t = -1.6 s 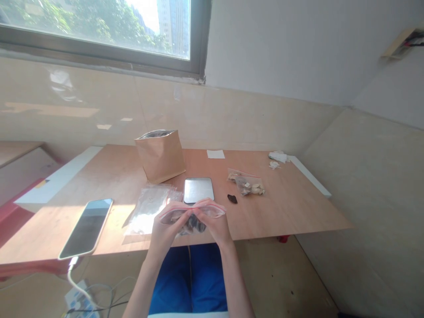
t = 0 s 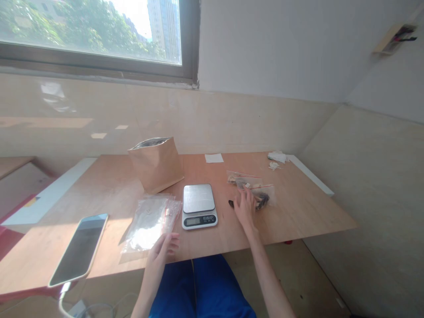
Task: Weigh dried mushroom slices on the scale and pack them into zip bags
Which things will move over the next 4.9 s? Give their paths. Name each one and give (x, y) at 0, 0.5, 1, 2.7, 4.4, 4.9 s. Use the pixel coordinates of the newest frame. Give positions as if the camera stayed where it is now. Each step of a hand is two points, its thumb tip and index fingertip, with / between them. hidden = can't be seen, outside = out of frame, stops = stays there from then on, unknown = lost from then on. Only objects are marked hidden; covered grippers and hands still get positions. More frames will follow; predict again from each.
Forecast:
brown paper pouch with red label: (157, 164) (157, 164) (157, 164) (172, 197) (170, 193) (169, 193)
dark-capped tan mushroom slice: (231, 204) (207, 191) (199, 188) stops
left hand: (172, 233)/(178, 237) (172, 236)/(175, 239) (141, 171)/(136, 163) (168, 224)/(169, 217) (159, 215)/(159, 207) (159, 216)/(158, 209)
right hand: (237, 197)/(238, 191) (210, 186)/(204, 182) (233, 217)/(226, 215) (167, 204)/(165, 196) unknown

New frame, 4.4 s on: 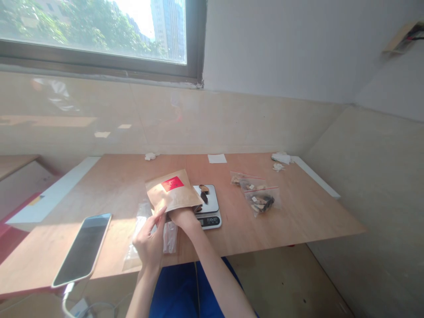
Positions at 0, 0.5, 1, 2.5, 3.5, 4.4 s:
thin curved mushroom slice: hidden hidden hidden hidden (218, 211) (234, 222)
left hand: (164, 216)/(163, 209) (163, 217)/(162, 210) (162, 213)/(161, 207) (155, 200)/(154, 195) stops

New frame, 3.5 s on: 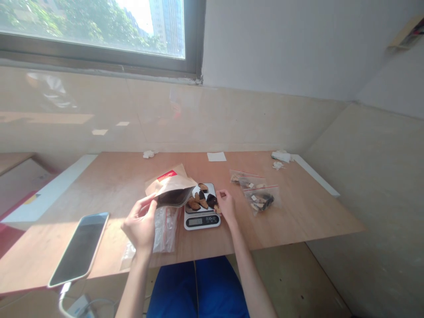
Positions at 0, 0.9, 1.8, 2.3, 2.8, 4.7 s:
brown paper pouch with red label: (170, 185) (172, 186) (163, 163) stops
thin curved mushroom slice: (217, 209) (233, 221) (232, 221) (232, 221) (231, 221) (230, 235)
left hand: (154, 200)/(153, 194) (154, 200)/(153, 196) (134, 155)/(125, 151) (201, 196)/(198, 192) (202, 190)/(200, 189) (215, 235)/(217, 234)
right hand: (217, 190)/(216, 194) (237, 203)/(232, 208) (236, 203)/(231, 208) (235, 203)/(231, 209) (235, 202)/(231, 208) (228, 228)/(222, 229)

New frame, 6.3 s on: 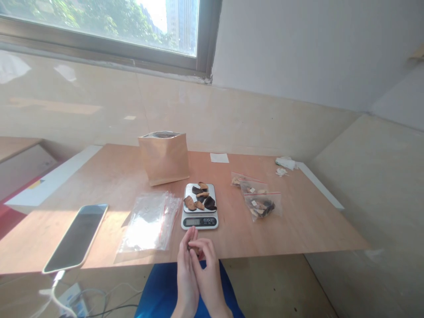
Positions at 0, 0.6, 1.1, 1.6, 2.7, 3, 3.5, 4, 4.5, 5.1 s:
empty clear zip bag: hidden hidden (149, 219) (158, 227) (144, 228) (146, 228) (152, 229) (152, 229) (150, 229) (146, 231)
thin curved mushroom slice: (191, 248) (236, 200) (238, 199) (238, 199) (238, 199) (237, 200) (235, 201) (236, 201) (236, 199) (203, 197)
small tan mushroom slice: (199, 206) (199, 206) (199, 206) (199, 206) (199, 205) (229, 194) hidden hidden hidden (246, 206)
left hand: (185, 241)/(192, 229) (169, 233)/(166, 223) (163, 224)/(159, 230) (164, 237)/(163, 243) (136, 237)/(134, 255) (140, 237)/(138, 256) (148, 235)/(145, 254) (148, 234)/(146, 253) (146, 235)/(145, 252) (140, 238)/(139, 254)
right hand: (194, 251)/(188, 247) (234, 201)/(233, 198) (192, 263)/(182, 260) (182, 223)/(179, 230) (199, 208)/(200, 204) (225, 198)/(227, 194) (238, 203)/(236, 197) (238, 203)/(236, 198) (237, 201)/(235, 199) (202, 199)/(202, 195)

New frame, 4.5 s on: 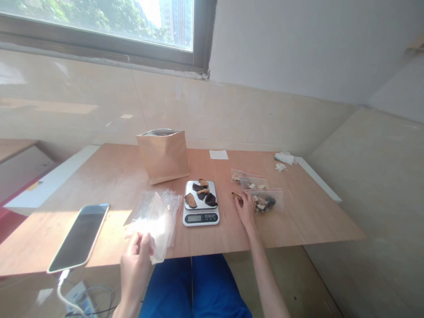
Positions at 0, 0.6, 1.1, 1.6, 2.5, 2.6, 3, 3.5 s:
large black mushroom slice: (211, 201) (211, 201) (211, 201) (211, 201) (210, 200) (211, 201) (235, 186) (235, 186)
thin curved mushroom slice: (236, 195) (203, 194) stops
small tan mushroom slice: hidden (246, 202) (246, 202) (246, 202) (246, 202) (246, 202) (236, 200) (224, 197)
left hand: (149, 233)/(148, 250) (142, 236)/(142, 252) (151, 232)/(150, 250) (152, 232)/(150, 250) (158, 230)/(156, 244) (158, 230)/(156, 243) (145, 228)/(145, 237) (159, 216)/(160, 221)
right hand: (237, 197)/(236, 195) (202, 196)/(202, 192) (233, 210)/(228, 209) (230, 210)/(225, 210) (209, 204)/(210, 195) (210, 203)/(209, 197) (242, 202)/(240, 196) (221, 198)/(221, 189)

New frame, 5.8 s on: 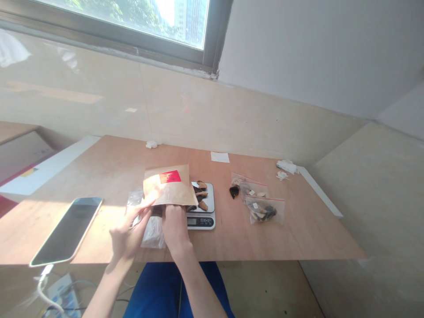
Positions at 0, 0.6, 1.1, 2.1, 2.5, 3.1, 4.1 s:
brown paper pouch with red label: (170, 187) (170, 180) (164, 153) stops
black and tan mushroom slice: hidden (212, 220) (230, 222) (211, 201) (211, 201) (211, 201) (305, 206)
left hand: (150, 208)/(149, 203) (157, 183)/(156, 179) (164, 174)/(160, 167) (166, 216)/(167, 210) unknown

